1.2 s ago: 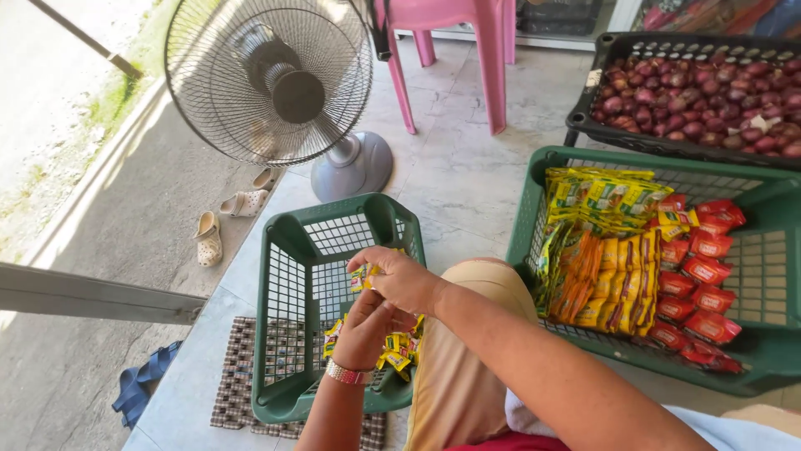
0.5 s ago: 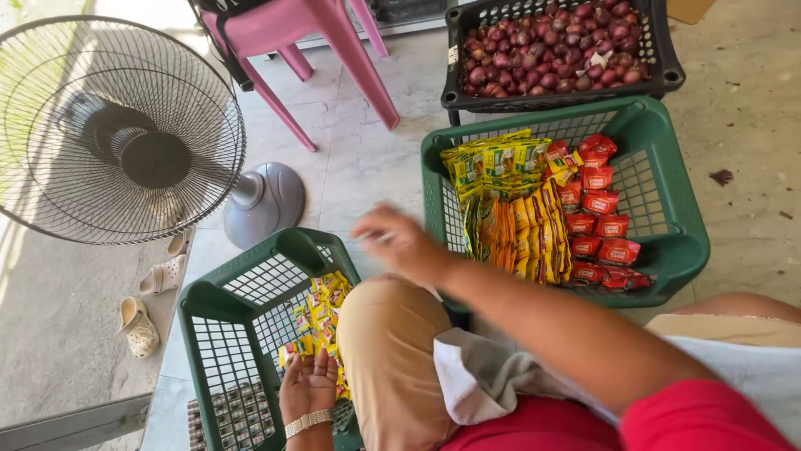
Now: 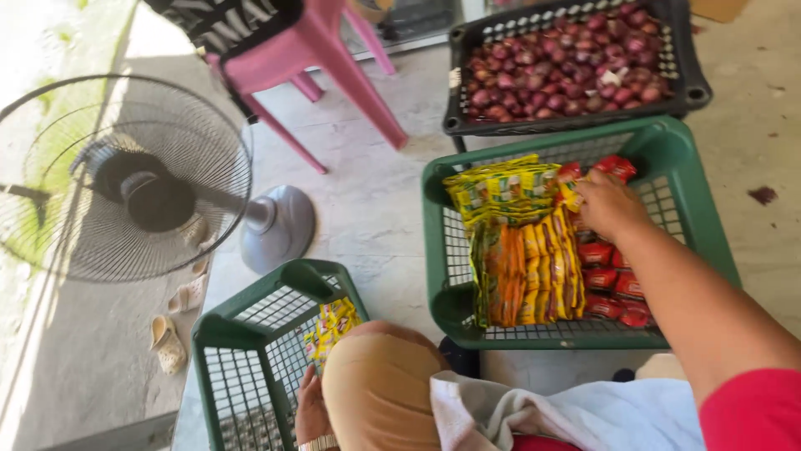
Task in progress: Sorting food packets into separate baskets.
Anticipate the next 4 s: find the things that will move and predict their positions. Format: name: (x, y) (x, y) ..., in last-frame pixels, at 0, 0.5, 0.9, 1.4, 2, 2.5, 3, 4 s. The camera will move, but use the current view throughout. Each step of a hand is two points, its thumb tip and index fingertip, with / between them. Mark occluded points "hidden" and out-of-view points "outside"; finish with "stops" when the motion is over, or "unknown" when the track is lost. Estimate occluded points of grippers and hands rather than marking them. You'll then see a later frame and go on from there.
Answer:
yellow seasoning cube packet strip: (571, 194) (587, 188) (586, 194) (557, 192) (467, 400) (451, 423) (460, 409) outside
left hand: (311, 394)/(306, 381) (320, 402)/(315, 385) (328, 360)/(323, 344) (337, 354)/(335, 343) (420, 367)/(424, 332) (441, 376)/(448, 344) (411, 377)/(409, 361) (337, 410)/(334, 387)
right hand: (584, 205)/(579, 189) (598, 218)/(572, 193) (594, 211)/(575, 194) (551, 196)/(555, 174) (479, 349)/(458, 330) (464, 354)/(441, 336) (467, 353)/(452, 335) (371, 395)/(358, 393)

